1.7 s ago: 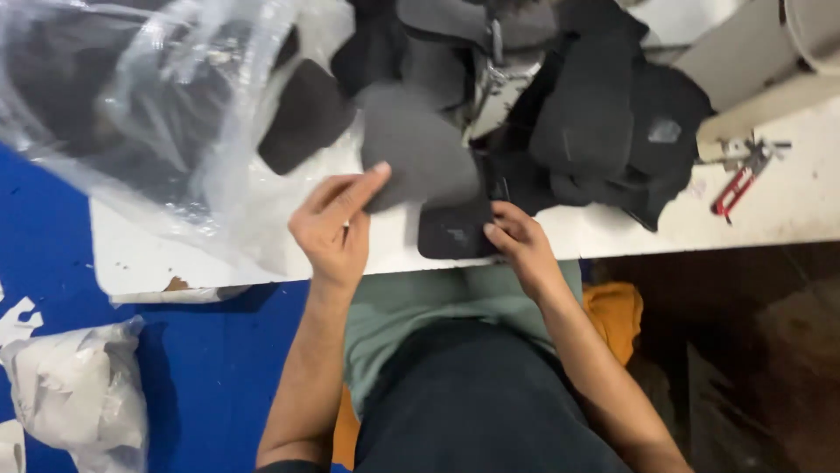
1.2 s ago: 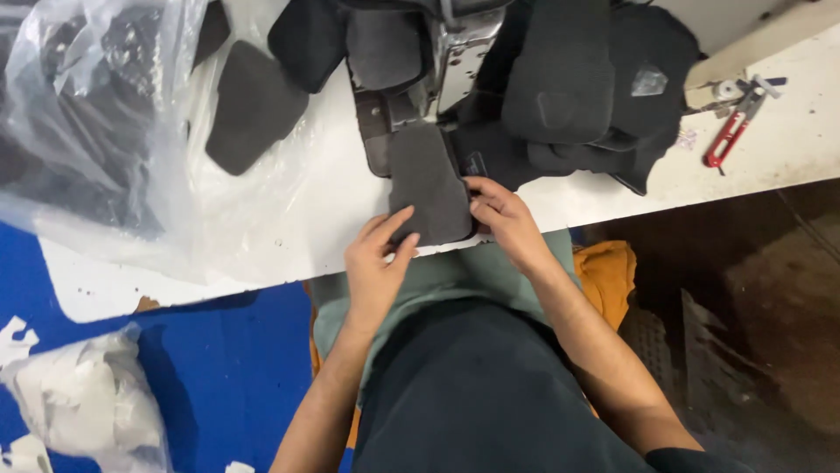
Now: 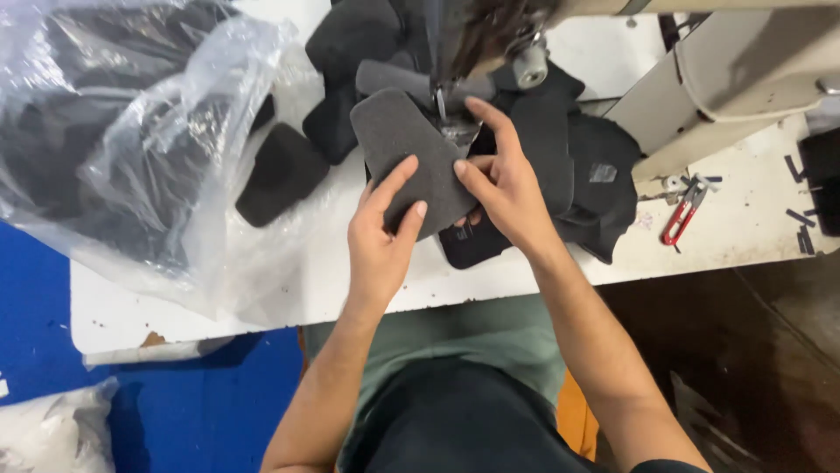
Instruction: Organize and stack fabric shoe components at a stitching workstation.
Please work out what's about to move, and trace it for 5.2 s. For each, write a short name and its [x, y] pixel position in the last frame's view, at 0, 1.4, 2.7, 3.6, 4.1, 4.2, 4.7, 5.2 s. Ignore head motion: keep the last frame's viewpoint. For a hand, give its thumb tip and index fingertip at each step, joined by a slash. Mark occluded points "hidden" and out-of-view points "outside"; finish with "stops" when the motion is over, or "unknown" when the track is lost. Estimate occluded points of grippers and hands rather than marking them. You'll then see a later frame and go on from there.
grey foam tongue pad: [409, 164] [400, 51] [381, 89] [417, 142] [420, 120] [413, 109] [447, 65] [447, 65]
left hand: [422, 207]/[415, 163] [401, 103]/[402, 54] [426, 125]/[404, 79] [510, 220]/[458, 151] [491, 197]/[449, 143] [456, 165]/[420, 120] [412, 216]/[397, 188] [398, 245]/[393, 227]
right hand: [459, 168]/[472, 110] [766, 88]/outside [770, 107]/outside [774, 87]/outside [738, 135]/[820, 83] [750, 99]/outside [633, 203]/[634, 181] [558, 185]/[594, 155]

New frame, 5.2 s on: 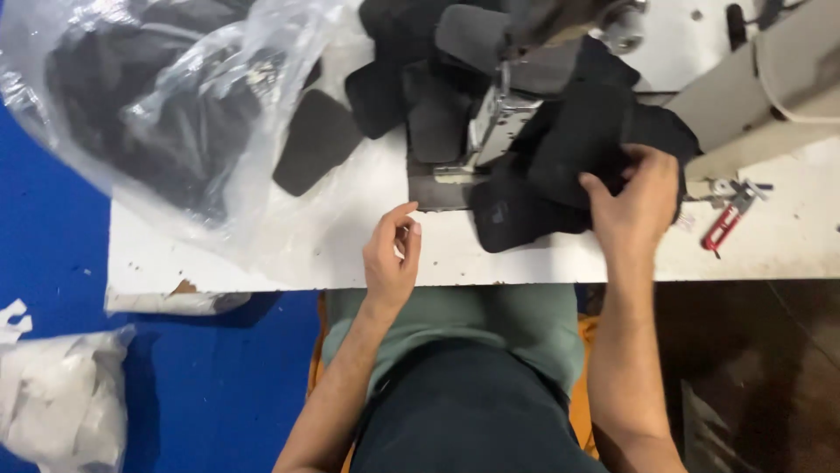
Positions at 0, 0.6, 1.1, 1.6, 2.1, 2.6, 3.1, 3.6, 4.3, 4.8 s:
grey foam tongue pad: [315, 141] [388, 181] [445, 213] [313, 175] [443, 214] [440, 215] [450, 221] [454, 205] [461, 79] [450, 61]
black fabric shoe tongue: [580, 145] [639, 204] [469, 232] [447, 215] [452, 215] [449, 212] hidden hidden hidden hidden
left hand: [416, 224]/[414, 205] [349, 145]/[341, 122] [452, 219]/[439, 192] [321, 221]/[274, 198] [436, 255]/[434, 233] [436, 261]/[435, 239] [435, 258]/[429, 226] [451, 254]/[457, 221] [455, 138]/[457, 84] [437, 124]/[451, 78]
right hand: [585, 180]/[627, 152] [619, 236]/[623, 187] [498, 206]/[470, 197] [473, 233]/[469, 212] [475, 245]/[464, 224] [477, 239]/[464, 224] [484, 240]/[470, 225] [491, 231]/[481, 207] [506, 107]/[548, 48] [786, 147]/outside

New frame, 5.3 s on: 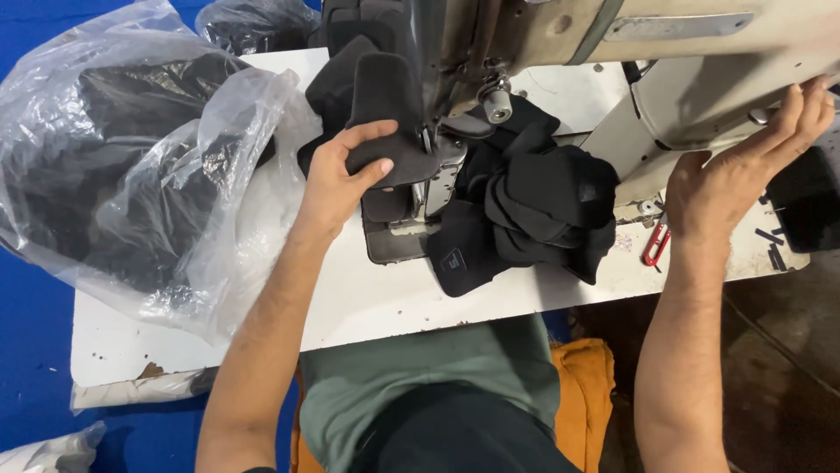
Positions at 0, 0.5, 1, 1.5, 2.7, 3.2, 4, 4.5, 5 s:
grey foam tongue pad: [390, 122] [366, 132] [376, 181] [369, 151] [396, 182] [366, 168] [405, 139] stops
black fabric shoe tongue: [562, 184] [562, 184] [562, 184] [562, 184] [562, 184] [562, 184] [565, 204] [504, 272] [465, 278]
left hand: [391, 168]/[393, 128] [388, 174]/[376, 143] [418, 213]/[395, 172] [412, 178]/[390, 136] [478, 252]/[433, 194] [398, 221]/[361, 179] [255, 196]/[243, 179] [289, 220]/[272, 198] [309, 235]/[295, 199]
right hand: [691, 134]/[796, 99] [690, 145]/[785, 112] [716, 168]/[793, 109] [716, 166]/[797, 119] [710, 155]/[787, 120] [673, 164]/[728, 105] [604, 201]/[616, 184] [550, 277]/[559, 262] [506, 302]/[508, 274]

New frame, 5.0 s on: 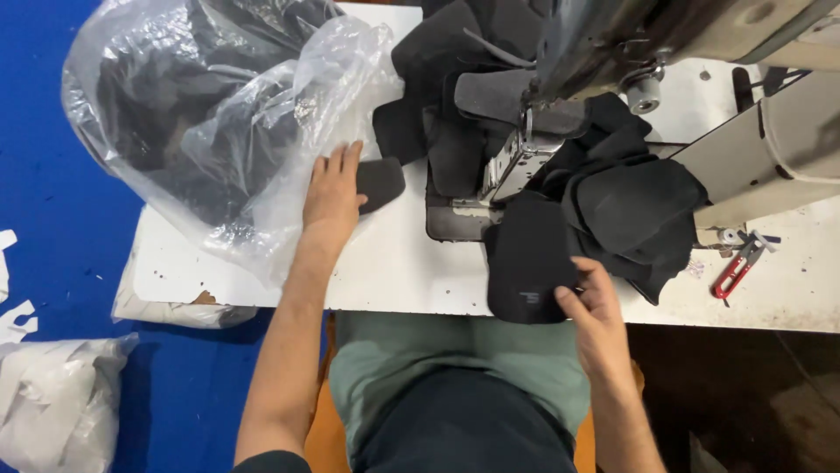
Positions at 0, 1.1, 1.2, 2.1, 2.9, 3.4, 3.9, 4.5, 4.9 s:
grey foam tongue pad: [367, 187] [464, 249] [465, 250] [478, 190] [483, 107] [483, 84] [467, 129] [457, 117] [454, 113]
black fabric shoe tongue: [532, 260] [471, 253] [471, 254] hidden hidden hidden hidden hidden hidden
left hand: [362, 192]/[353, 152] [459, 271]/[457, 247] [458, 272]/[457, 248] [483, 223]/[481, 187] [473, 137]/[476, 106] [477, 115]/[480, 79] [467, 162]/[463, 129] [486, 157]/[476, 112] [486, 159]/[466, 112]
right hand: [560, 291]/[566, 262] [498, 268]/[485, 254] [497, 267]/[484, 253] [516, 211]/[513, 176] [809, 152]/outside [814, 146]/outside [790, 149]/outside [816, 159]/outside [823, 183]/outside

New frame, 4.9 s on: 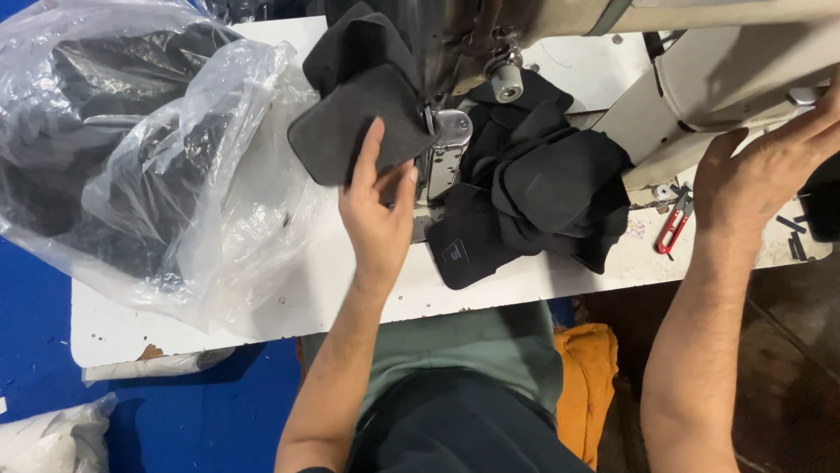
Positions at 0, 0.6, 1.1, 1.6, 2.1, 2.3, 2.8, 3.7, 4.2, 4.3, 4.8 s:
grey foam tongue pad: [361, 127] [407, 167] [404, 137] [411, 110] stops
grey foam tongue pad: hidden hidden hidden hidden hidden hidden hidden [233, 192] [312, 223] [313, 223] [329, 244]
black fabric shoe tongue: [560, 180] [560, 180] [560, 180] [560, 180] [560, 180] [560, 180] [560, 180] [560, 180] [582, 186] [585, 183] [598, 176]
clear plastic bag of foam pads: [138, 151] [138, 151] [138, 151] [138, 151] [86, 173] [19, 183] [147, 199] [165, 166] stops
left hand: [410, 167]/[380, 122] [480, 243]/[437, 187] [480, 203]/[438, 152] [341, 184]/[325, 161] [121, 161]/[124, 118] [232, 144]/[197, 89] [241, 205]/[208, 174] [257, 217]/[243, 203] [333, 233]/[323, 206] [320, 235]/[316, 192] [332, 260]/[318, 227]
right hand: [746, 146]/[832, 90] [734, 139]/outside [721, 131]/[818, 112] [596, 251]/[578, 237] [447, 348]/[418, 337] [421, 326]/[391, 309] [329, 314]/[288, 283] [405, 307]/[381, 300] [528, 214]/[563, 180] [546, 201]/[563, 180] [657, 229]/[676, 222]

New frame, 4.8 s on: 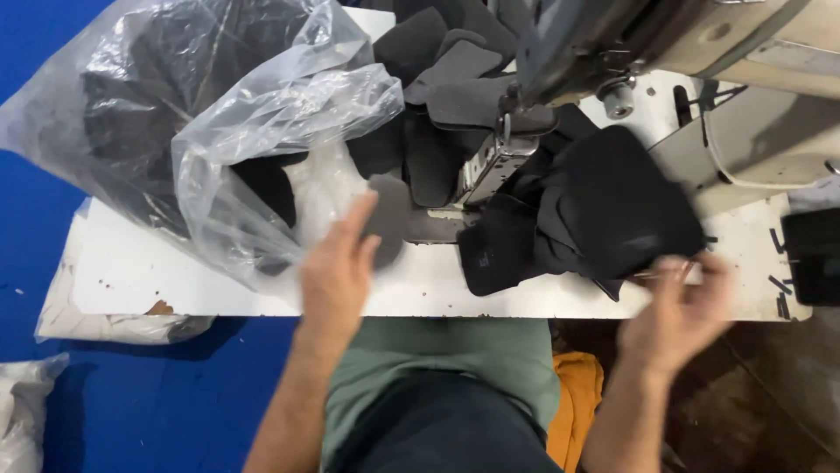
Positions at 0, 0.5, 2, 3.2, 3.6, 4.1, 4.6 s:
grey foam tongue pad: [377, 223] [394, 264] [454, 172] [461, 92] [439, 101] [431, 129] [425, 108]
black fabric shoe tongue: [623, 204] [439, 243] hidden hidden hidden hidden hidden
left hand: [376, 239]/[370, 204] [410, 269]/[396, 243] [460, 206]/[460, 158] [455, 125]/[463, 86] [456, 149]/[449, 110] [465, 172]/[459, 124] [465, 160]/[454, 111]
right hand: [674, 256]/[691, 253] [470, 275]/[467, 264] [495, 197]/[531, 141] [749, 191]/outside [732, 179]/[830, 157] [743, 188]/[839, 168] [742, 194]/[809, 168]

